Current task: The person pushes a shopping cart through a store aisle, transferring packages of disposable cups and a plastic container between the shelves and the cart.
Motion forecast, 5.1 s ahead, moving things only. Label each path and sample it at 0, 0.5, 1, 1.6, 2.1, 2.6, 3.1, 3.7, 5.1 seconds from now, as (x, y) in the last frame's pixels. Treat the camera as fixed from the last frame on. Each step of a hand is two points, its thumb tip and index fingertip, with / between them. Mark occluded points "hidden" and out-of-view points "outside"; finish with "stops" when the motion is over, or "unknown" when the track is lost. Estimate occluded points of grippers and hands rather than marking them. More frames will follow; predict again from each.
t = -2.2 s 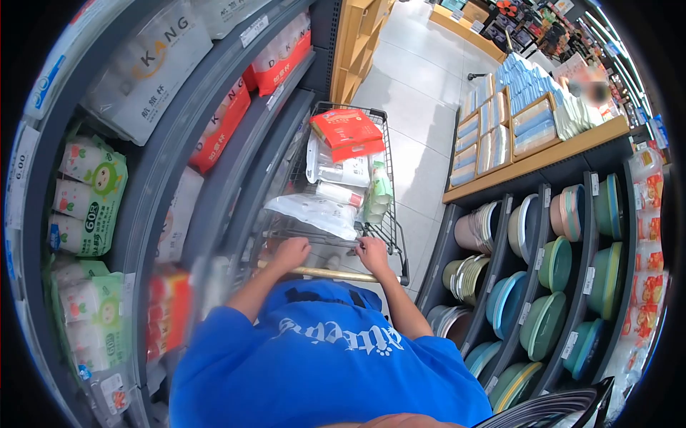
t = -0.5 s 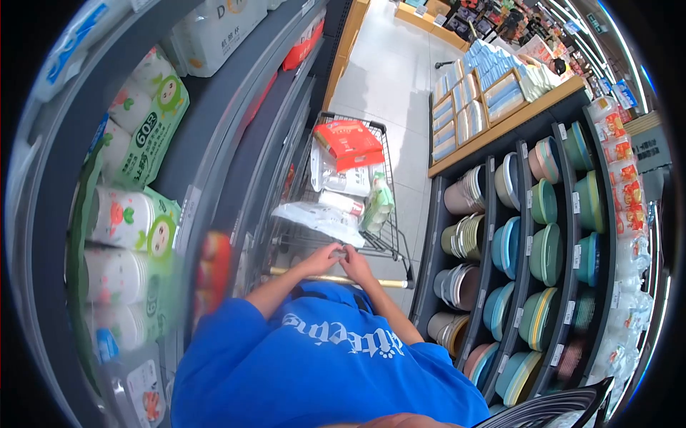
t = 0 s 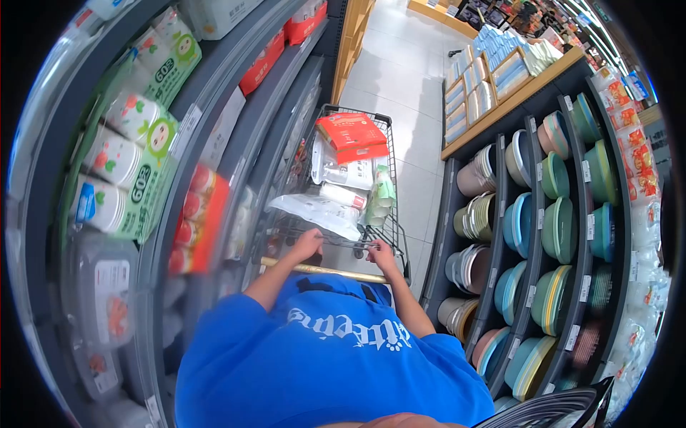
wire shopping cart: (343, 198) (348, 230) (338, 256) (316, 310) (302, 348) (297, 358) (293, 358) (293, 344) (311, 273)
left hand: (322, 240)/(322, 239) (310, 280)/(317, 275) (296, 304)/(294, 291) (269, 340)/(271, 337) (258, 363)/(260, 371) (259, 375)/(261, 375) (247, 380)/(253, 380) (250, 372)/(256, 372) (271, 311)/(273, 317)
right hand: (368, 248)/(369, 245) (375, 284)/(373, 279) (368, 308)/(371, 300) (329, 362)/(342, 345) (325, 385)/(330, 380) (323, 399)/(324, 397) (317, 397)/(319, 390) (320, 388)/(325, 376) (343, 317)/(349, 317)

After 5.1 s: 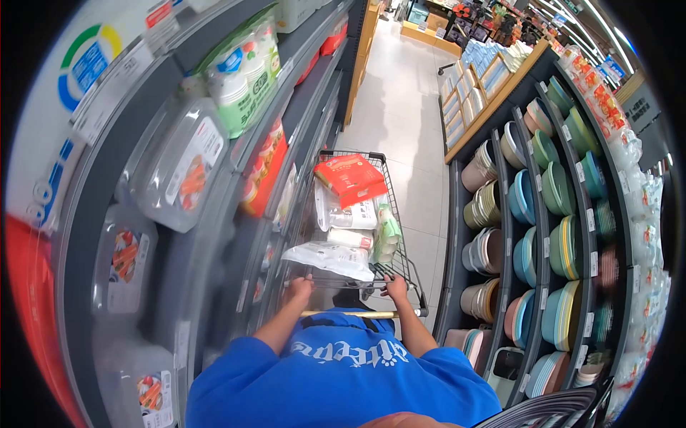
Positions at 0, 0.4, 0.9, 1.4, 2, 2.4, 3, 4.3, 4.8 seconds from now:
wire shopping cart: (352, 232) (367, 191) (390, 157) (389, 134) (392, 110) (383, 93) (377, 81) (393, 72) (398, 59)
green pack of paper cups: (386, 235) (386, 235) (386, 235) (386, 235) (386, 235) (386, 235) (386, 235) (403, 125) (403, 121)
left hand: (311, 273)/(312, 282) (320, 243)/(321, 249) (326, 217)/(327, 223) (331, 195)/(333, 202) (340, 176)/(342, 184) (350, 162)/(351, 166) (359, 153)/(357, 159) (356, 138)/(351, 140) (361, 132)/(358, 133)
right hand: (384, 276)/(388, 278) (387, 252)/(399, 243) (390, 232)/(398, 220) (394, 208)/(399, 199) (405, 179)/(409, 174) (412, 159)/(415, 157) (419, 145)/(422, 143) (403, 115)/(415, 118) (402, 115)/(417, 113)

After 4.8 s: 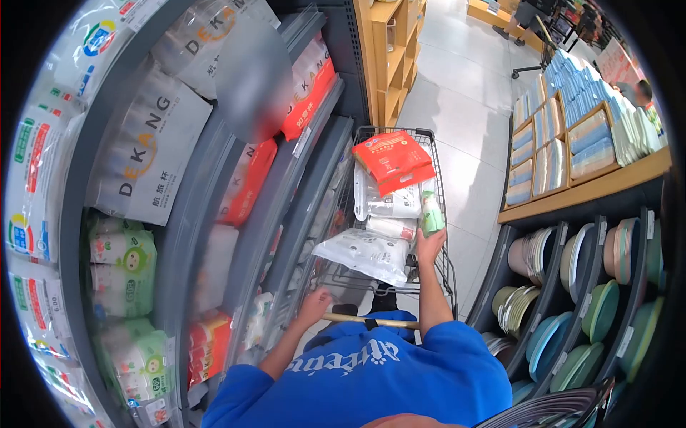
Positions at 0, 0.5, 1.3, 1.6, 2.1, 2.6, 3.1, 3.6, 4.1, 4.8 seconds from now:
wire shopping cart: (386, 223) (316, 285) (316, 285) (316, 285) (316, 285) (316, 285) (316, 285) (316, 285) (316, 285) (377, 238)
green pack of paper cups: (431, 214) (434, 217) (289, 266) (224, 297) (137, 291) (138, 286) (137, 294) (137, 296) (131, 295) (131, 295)
left hand: (329, 299)/(328, 293) (323, 307)/(321, 299) (267, 329)/(245, 288) (211, 359)/(176, 322) (147, 346)/(122, 350) (169, 333)/(131, 332) (163, 335)/(128, 334) (167, 331)/(130, 328) (166, 341)/(142, 340) (342, 299)/(336, 283)
right hand: (420, 230)/(446, 227) (430, 230)/(452, 229) (354, 301)/(340, 263) (251, 331)/(254, 275) (148, 293)/(137, 256) (153, 274)/(131, 242) (157, 278)/(138, 242) (159, 270)/(139, 245) (202, 263)/(195, 249) (414, 274)/(421, 274)

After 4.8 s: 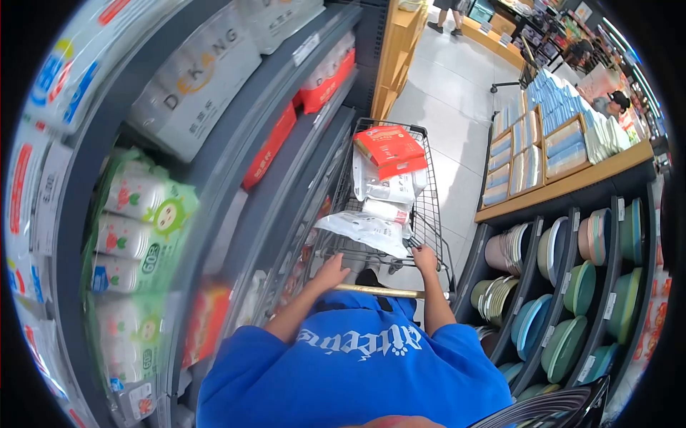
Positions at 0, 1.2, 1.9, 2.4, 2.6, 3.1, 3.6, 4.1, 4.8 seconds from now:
wire shopping cart: (381, 212) (386, 218) (372, 251) (375, 280) (372, 293) (377, 324) (375, 345) (357, 368) (315, 401)
left hand: (348, 269)/(340, 254) (342, 268)/(342, 259) (318, 283)/(317, 277) (321, 312)/(317, 299) (319, 324)/(318, 314) (323, 348)/(314, 327) (333, 370)/(333, 360) (319, 386)/(319, 378) (285, 412)/(283, 409)
right hand: (413, 248)/(417, 250) (415, 259)/(416, 261) (371, 313)/(381, 303) (377, 339)/(385, 328) (374, 350)/(383, 338) (373, 370)/(382, 360) (378, 389)/(389, 381) (358, 406)/(367, 400) outside/(337, 427)

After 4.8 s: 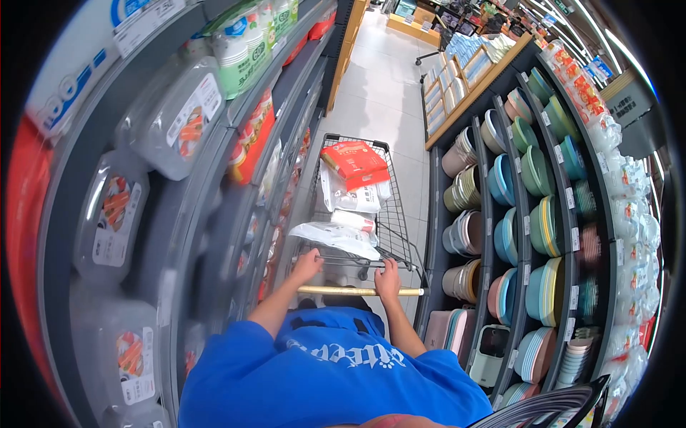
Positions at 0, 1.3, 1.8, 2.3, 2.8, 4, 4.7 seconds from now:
wire shopping cart: (354, 214) (319, 287) (311, 296) (315, 280) (322, 256) (334, 194) (349, 157)
left hand: (322, 260)/(318, 260) (277, 334)/(274, 332) (274, 345)/(268, 344) (276, 330)/(269, 331) (283, 306)/(276, 307) (300, 235)/(284, 233) (316, 186)/(301, 191)
right hand: (378, 270)/(385, 262) (341, 334)/(351, 331) (342, 342)/(344, 342) (343, 326)/(348, 328) (348, 308)/(353, 307) (369, 238)/(370, 246) (374, 194)/(379, 208)

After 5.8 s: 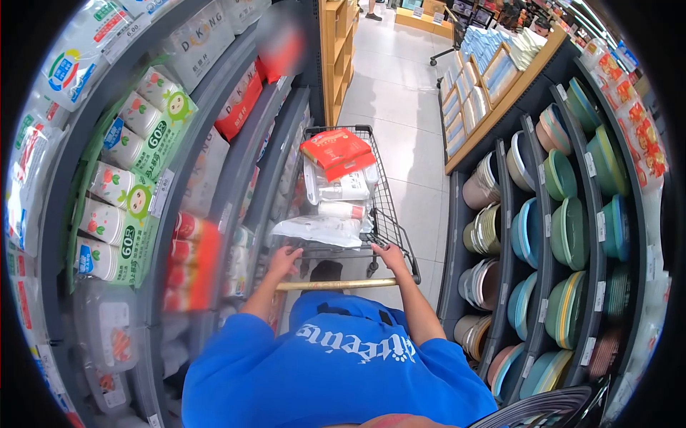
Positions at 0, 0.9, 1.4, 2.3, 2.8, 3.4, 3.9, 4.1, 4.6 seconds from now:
wire shopping cart: (341, 205) (347, 158) (351, 142) (364, 140) stops
red pack of paper cups: (338, 153) (338, 153) (338, 153) (351, 82) (348, 106) (298, 110) (257, 146) (250, 145) (249, 172)
left hand: (302, 251)/(294, 252) (318, 196)/(308, 197) (322, 174)/(317, 180) (346, 84)/(349, 87) (326, 75)/(327, 73) (278, 138)/(253, 136) (225, 171)/(224, 178) (224, 178)/(232, 178) (268, 165)/(289, 158)
right hand: (371, 246)/(384, 254) (390, 192)/(394, 201) (397, 179)/(399, 186) (405, 165)/(407, 177) (380, 138)/(378, 118) (325, 79)/(321, 81) (274, 92)/(269, 100) (274, 80)/(261, 95) (304, 97)/(276, 118)

